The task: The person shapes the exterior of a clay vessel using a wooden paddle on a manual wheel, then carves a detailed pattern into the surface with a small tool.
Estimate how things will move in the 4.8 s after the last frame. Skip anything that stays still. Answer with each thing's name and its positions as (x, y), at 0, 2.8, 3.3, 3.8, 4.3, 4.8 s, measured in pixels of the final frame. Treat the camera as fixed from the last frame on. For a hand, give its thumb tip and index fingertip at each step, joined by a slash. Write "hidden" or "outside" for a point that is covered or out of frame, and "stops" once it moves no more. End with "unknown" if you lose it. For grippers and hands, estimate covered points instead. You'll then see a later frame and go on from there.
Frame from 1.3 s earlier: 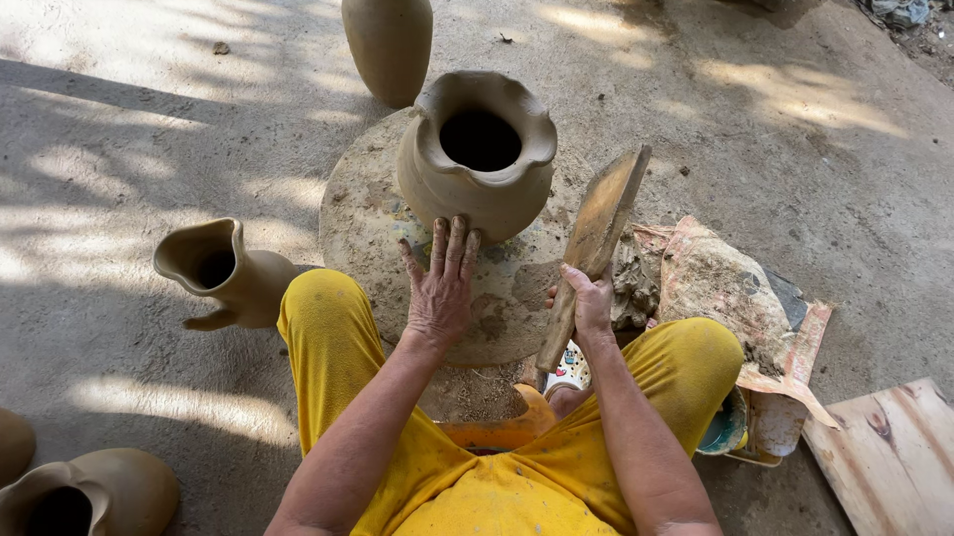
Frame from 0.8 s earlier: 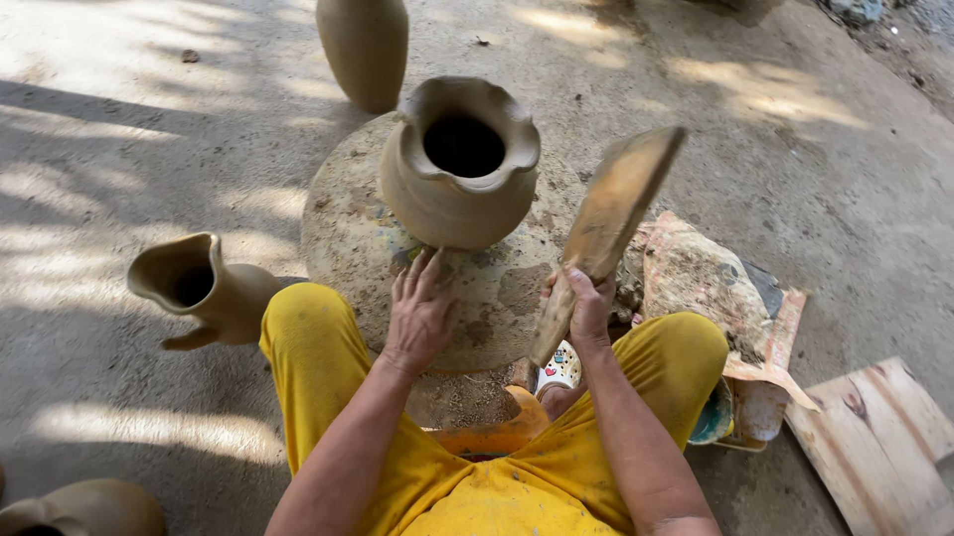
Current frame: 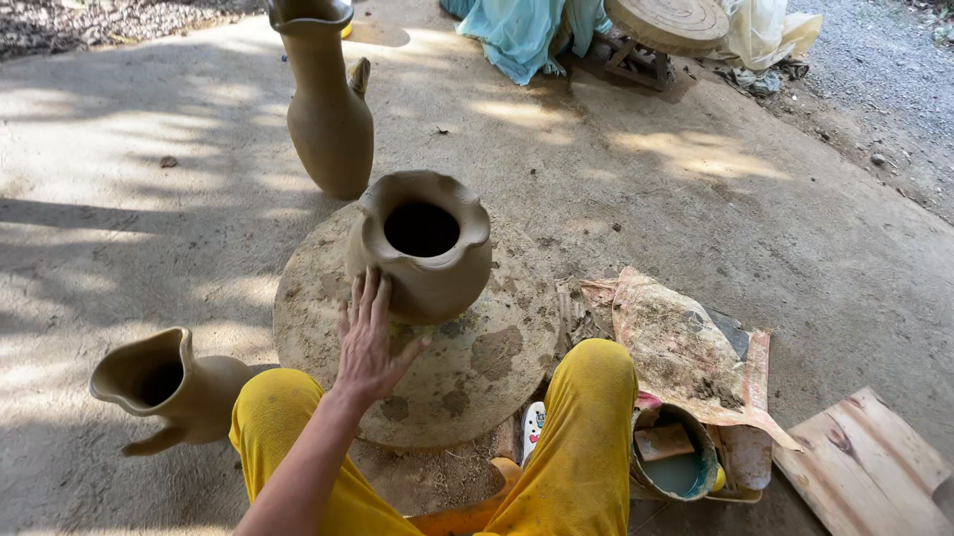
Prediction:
yellow plastic tool box: (733, 465) (733, 465) (582, 482) (559, 503) outside outside
right hand: (759, 485)/(776, 482) (621, 486)/(633, 460) (507, 503)/(512, 480) (607, 524)/(609, 497) outside outside

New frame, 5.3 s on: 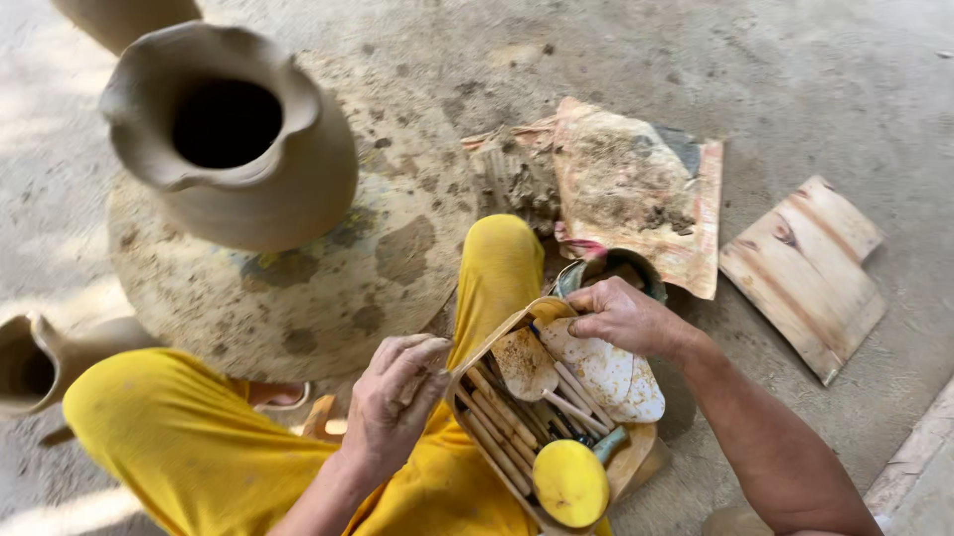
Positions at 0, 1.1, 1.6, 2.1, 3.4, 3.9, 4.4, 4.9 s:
yellow plastic tool box: (552, 417) (580, 428) (580, 430) (589, 440) (622, 361) (644, 380) stops
thin carving tool: hidden hidden hidden hidden (575, 323) (509, 344) (504, 311) (453, 323)
left hand: (445, 377)/(443, 344) (558, 435)/(571, 415) (567, 446)/(574, 425) (559, 430)/(572, 399) (532, 342)/(546, 309) (476, 404)/(461, 376) (388, 345)/(400, 331) (379, 320)/(387, 309)
right hand: (571, 331)/(554, 322) (607, 351)/(589, 337) (617, 360)/(598, 350) (634, 378)/(616, 368) (652, 363)/(666, 366) (575, 362)/(578, 350) (480, 318)/(447, 319) (421, 314)/(410, 301)

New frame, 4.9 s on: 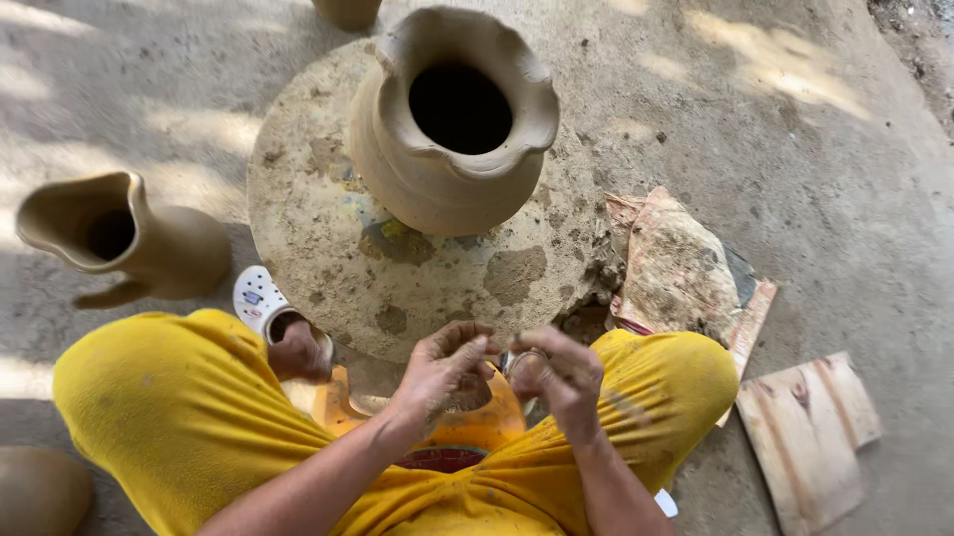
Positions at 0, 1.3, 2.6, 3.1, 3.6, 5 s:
thin carving tool: (559, 380) (524, 449) (526, 404) (518, 397) (518, 384) (555, 334)
left hand: (486, 346)/(490, 335) (482, 353)/(473, 364) (470, 311)/(471, 323) (439, 283)/(449, 314) (467, 284)/(467, 304) (426, 310)/(427, 311)
right hand: (530, 359)/(523, 342) (490, 396)/(500, 402) (486, 362)/(494, 348) (480, 346)/(485, 337) (483, 337)/(487, 327) (529, 302)/(504, 304)

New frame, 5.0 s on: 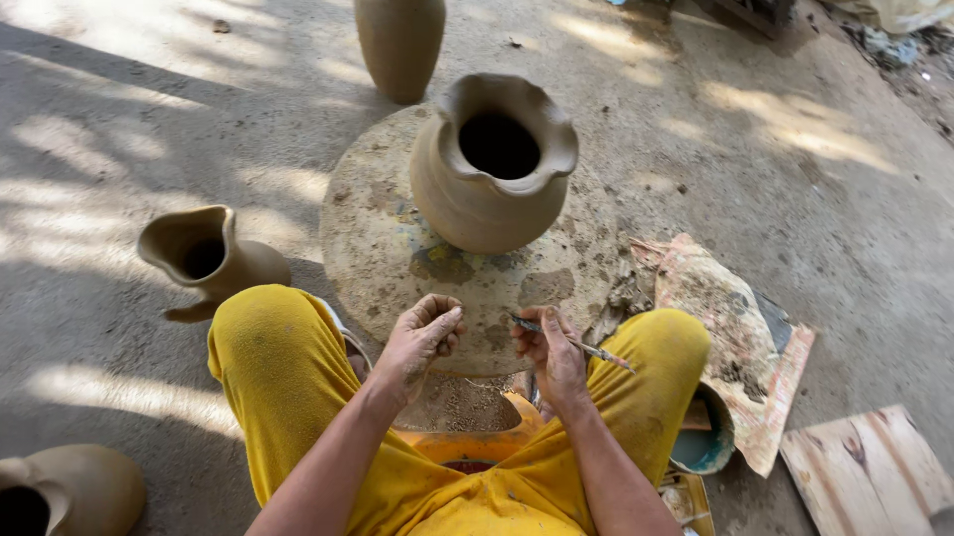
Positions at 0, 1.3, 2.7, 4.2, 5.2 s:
round clay vase with ruffled rim: (492, 164) (492, 164) (532, 298) (516, 242) (508, 245)
thin carving tool: (574, 342) hidden (651, 333) hidden (617, 296)
left hand: (459, 312)/(459, 314) (312, 169)/(309, 175) (431, 259)/(449, 234) (419, 196)/(446, 197) (398, 201)/(437, 204)
right hand: (550, 312)/(527, 315) (628, 214)/(605, 205) (643, 306)/(638, 301) (610, 255)/(578, 235) (602, 255)/(598, 231)

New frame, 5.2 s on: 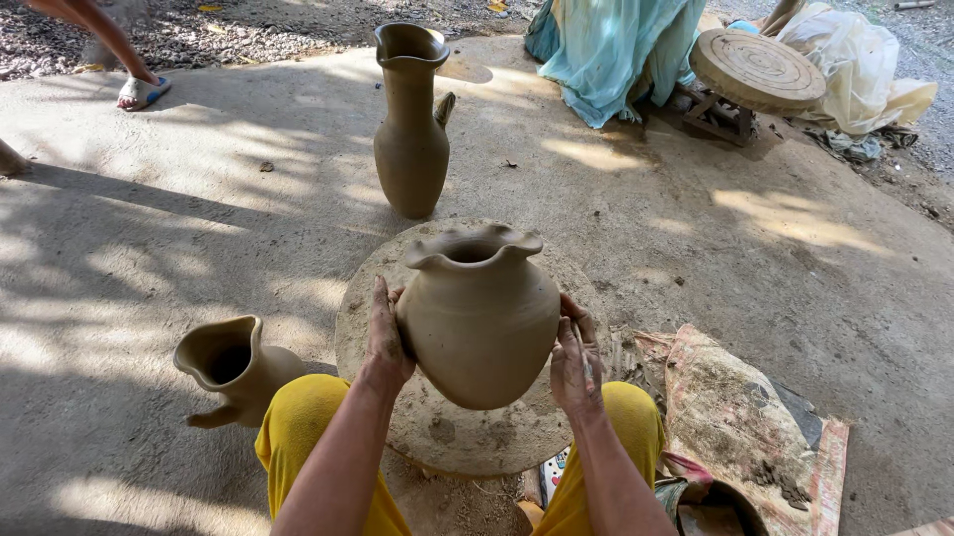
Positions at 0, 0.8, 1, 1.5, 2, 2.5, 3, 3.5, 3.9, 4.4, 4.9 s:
round clay vase with ruffled rim: (477, 316) (488, 333) (499, 329) (488, 341) (493, 338) (494, 335) (485, 317) (475, 252) stops
round pottery wheel: (470, 353) (470, 353) (470, 353) (470, 353) (470, 353) (470, 353) (470, 353) (470, 353) (470, 353) (470, 353) (455, 320)
thin carving tool: (583, 357) (593, 364) (596, 365) (590, 372) hidden hidden hidden (583, 286) (582, 286) (592, 308) (606, 339)
left hand: (376, 282)/(416, 284) (394, 293)/(401, 285) (395, 289)/(444, 287) (379, 297)/(428, 291) (373, 294)/(430, 283) (375, 295)/(433, 287) (367, 271)/(429, 266) (367, 229)/(419, 230) (372, 241)/(421, 238) (354, 266)/(373, 273) (378, 350)/(342, 350)
right hand: (563, 319)/(559, 298) (586, 332)/(560, 325) (551, 345)/(537, 332) (554, 338)/(536, 322) (563, 332)/(543, 315) (564, 332)/(543, 319) (556, 322)/(534, 313) (550, 262)/(532, 258) (556, 262)/(536, 256) (619, 270)/(603, 265) (573, 308)/(573, 295)

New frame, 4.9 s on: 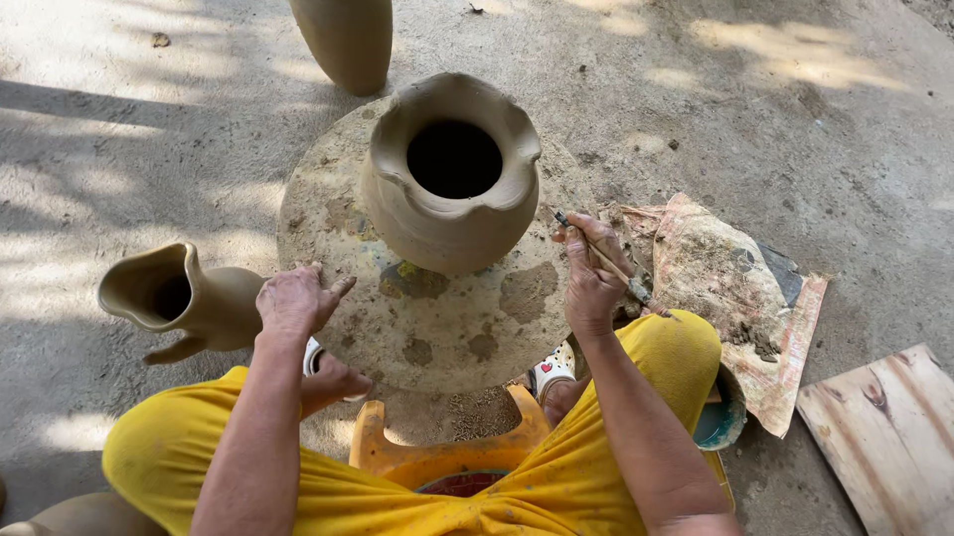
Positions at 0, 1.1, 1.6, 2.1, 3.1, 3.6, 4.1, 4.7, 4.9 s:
thin carving tool: (608, 264) (574, 251) (568, 253) (564, 249) (554, 245) stops
left hand: (356, 283)/(318, 284) (322, 262)/(258, 233) (295, 266)/(277, 267) (293, 259)/(263, 261) (300, 303)/(284, 315) (283, 299)/(273, 313) (308, 311)/(293, 331) (295, 308)/(277, 325) (307, 326)/(296, 333)
right hand: (570, 230)/(570, 215) (541, 214)/(544, 212) (536, 210)/(539, 211) (529, 204)/(536, 209) (523, 203)/(530, 205) stops

